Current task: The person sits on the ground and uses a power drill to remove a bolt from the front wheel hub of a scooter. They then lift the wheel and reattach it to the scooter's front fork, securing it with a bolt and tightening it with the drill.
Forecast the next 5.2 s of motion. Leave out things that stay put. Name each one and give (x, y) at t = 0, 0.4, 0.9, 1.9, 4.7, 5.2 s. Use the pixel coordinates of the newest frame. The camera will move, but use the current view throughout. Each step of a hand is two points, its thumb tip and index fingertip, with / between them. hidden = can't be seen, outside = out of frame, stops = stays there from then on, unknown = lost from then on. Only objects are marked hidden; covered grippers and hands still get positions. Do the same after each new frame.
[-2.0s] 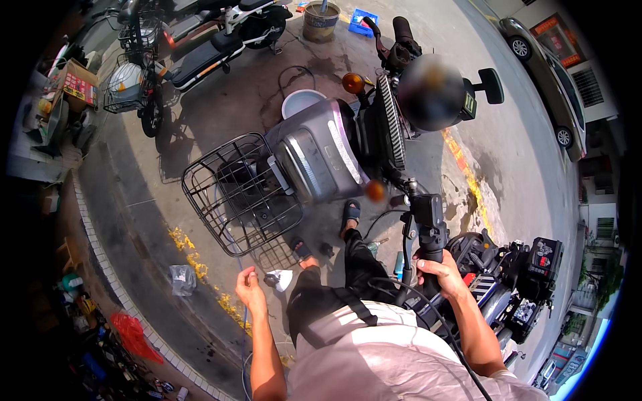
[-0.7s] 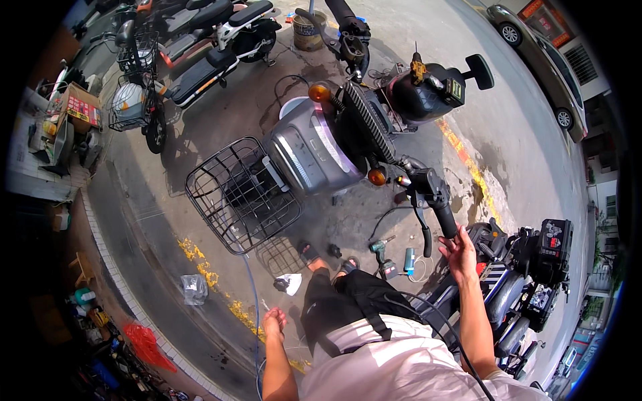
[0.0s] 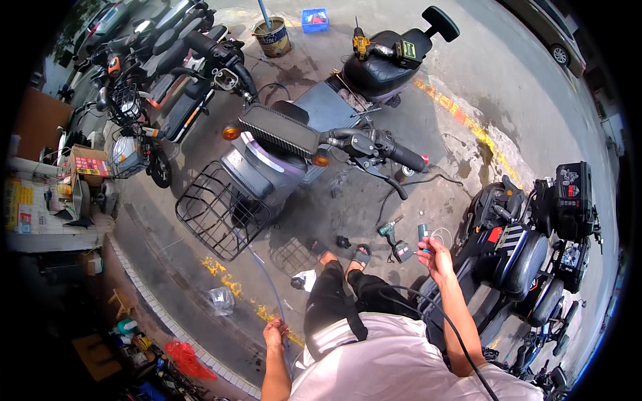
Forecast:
left hand: (277, 321)/(279, 319) (284, 319)/(286, 318) (275, 322)/(276, 317) (253, 276)/(248, 260) unknown
right hand: (432, 238)/(424, 239) (424, 291)/(420, 294) (395, 265)/(392, 268) (290, 339)/(288, 337) (328, 228)/(331, 227) (309, 258)/(312, 257)

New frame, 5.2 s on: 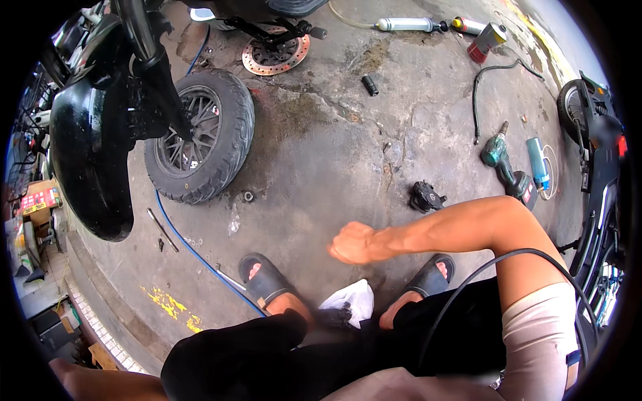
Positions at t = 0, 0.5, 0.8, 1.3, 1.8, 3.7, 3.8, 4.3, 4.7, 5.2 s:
white plastic wrapper: (351, 300) (349, 300) (334, 244) (323, 232) (342, 216) stops
small banjo bolt: hidden hidden hidden hidden hidden hidden hidden (318, 224) (318, 216) (325, 209)
right hand: (344, 257)/(350, 252) (351, 282)/(357, 281) (332, 214)/(337, 213) (332, 214)/(325, 206) (343, 322)/(327, 319) (335, 245)/(333, 238) (331, 245)/(330, 237) (316, 232)/(322, 221) (318, 224)/(323, 214) (331, 216)/(318, 204)

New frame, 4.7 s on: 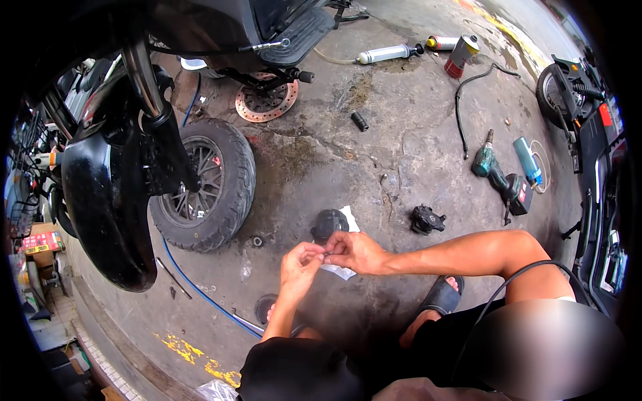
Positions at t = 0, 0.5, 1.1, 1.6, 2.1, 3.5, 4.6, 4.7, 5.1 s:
black brake caliper: (330, 225) (330, 225) (330, 225) (335, 221) (305, 201) (286, 161) (315, 151) (315, 154) (300, 169)
small banjo bolt: (327, 254) (333, 246) (320, 137) (322, 135) (337, 134) (337, 123) (329, 120) (328, 129) hidden
left hand: (323, 256)/(322, 251) (322, 245)/(319, 238) (309, 147)/(306, 139) (347, 232)/(317, 211) (313, 205)/(293, 198) (265, 170)/(273, 146) (277, 154)/(301, 140) (271, 150)/(305, 145) (256, 152)/(299, 162)
right hand: (328, 261)/(331, 251) (340, 252)/(326, 242) (318, 139)/(321, 148) (321, 132)/(327, 138) (338, 133)/(341, 137) (334, 117)/(335, 120) (327, 118)/(329, 122) (326, 127)/(330, 131) (318, 172)/(323, 173)

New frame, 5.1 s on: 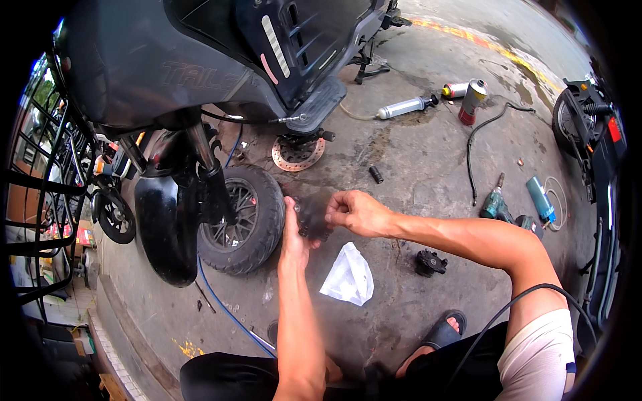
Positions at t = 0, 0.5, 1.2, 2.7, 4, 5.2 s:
black brake caliper: (313, 216) (305, 217) (315, 227) (328, 213) (316, 201) (307, 191)
small banjo bolt: hidden hidden (337, 196) (347, 197) (355, 195) (332, 180)
left hand: (283, 199)/(317, 209) (281, 198)/(311, 201) (273, 205)/(319, 197) (291, 206)/(328, 199) (299, 204)/(314, 189) (304, 204)/(312, 190)
right hand: (329, 218)/(334, 219) (325, 221)/(329, 223) (338, 192)/(340, 195) (346, 190)/(346, 195) (355, 189)/(357, 192) (333, 174)/(336, 180)

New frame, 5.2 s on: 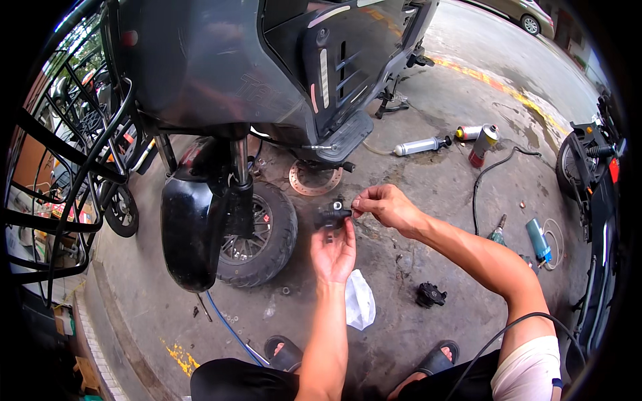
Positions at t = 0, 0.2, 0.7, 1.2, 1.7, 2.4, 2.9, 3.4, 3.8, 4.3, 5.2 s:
black brake caliper: (333, 217) (340, 216) (343, 218) (346, 219) (346, 225) (325, 214) (313, 213) (316, 213) (318, 215) (322, 215) (323, 218)
black brake hose with silver end fitting: (321, 147) (321, 147) (321, 147) (321, 147) (321, 147) (321, 147) (314, 149) (316, 148) (323, 182) (319, 200) (329, 145)
small banjo bolt: (354, 209) (350, 202) (352, 204) (355, 204) (359, 203) hidden hidden hidden hidden (334, 206) (373, 167)
left hand: (322, 227)/(331, 216) (332, 226)/(342, 214) (335, 228)/(345, 218) (332, 226)/(349, 219) (330, 228)/(347, 218) (311, 218)/(327, 207) (297, 216)/(315, 204) (300, 217)/(317, 205) (303, 217)/(317, 208) (305, 218)/(316, 206) (307, 222)/(322, 208)
right hand: (356, 203)/(357, 209) (351, 201)/(354, 204) (354, 204)/(358, 203) (357, 206)/(355, 205) (364, 204)/(360, 204) (345, 144)/(345, 147) (332, 150)/(334, 140) (333, 155)/(335, 144) (345, 193)/(342, 183) (338, 212)/(336, 199) (371, 156)/(365, 156)

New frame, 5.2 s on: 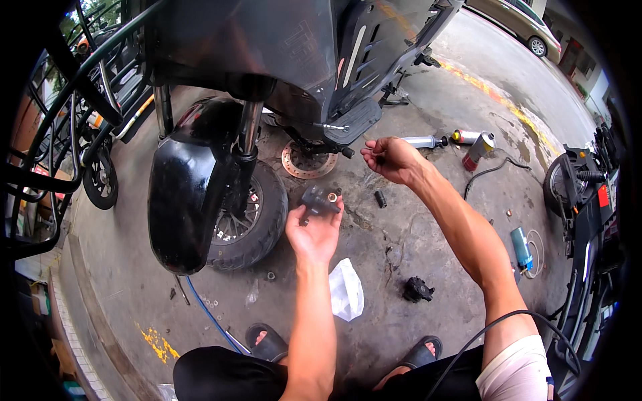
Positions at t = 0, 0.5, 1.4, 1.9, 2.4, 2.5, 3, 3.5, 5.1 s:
black brake caliper: (320, 202) (321, 199) (320, 201) (319, 200) (318, 196) (319, 190) (324, 185) (321, 195) (319, 200)
black brake hose with silver end fitting: (334, 126) (334, 126) (337, 127) (331, 130) (333, 163) (334, 171) (340, 179) (330, 156) (335, 162)
small banjo bolt: (375, 155) (364, 153) (353, 131) (344, 135) (345, 165) (345, 174) (349, 184) hidden (346, 172)
left hand: (303, 204)/(320, 191) (304, 204)/(319, 191) (303, 206)/(319, 194) (301, 204)/(316, 192) (300, 198)/(312, 185) (301, 194)/(313, 180) (308, 189)/(318, 175) (305, 199)/(315, 185) (300, 208)/(310, 192)
right hand: (374, 144)/(369, 143) (372, 137)/(358, 149) (358, 129)/(353, 127) (344, 132)/(340, 129) (347, 161)/(344, 160) (349, 171)/(347, 168) (352, 182)/(350, 179) (352, 176)/(352, 164) (343, 181)/(343, 167)

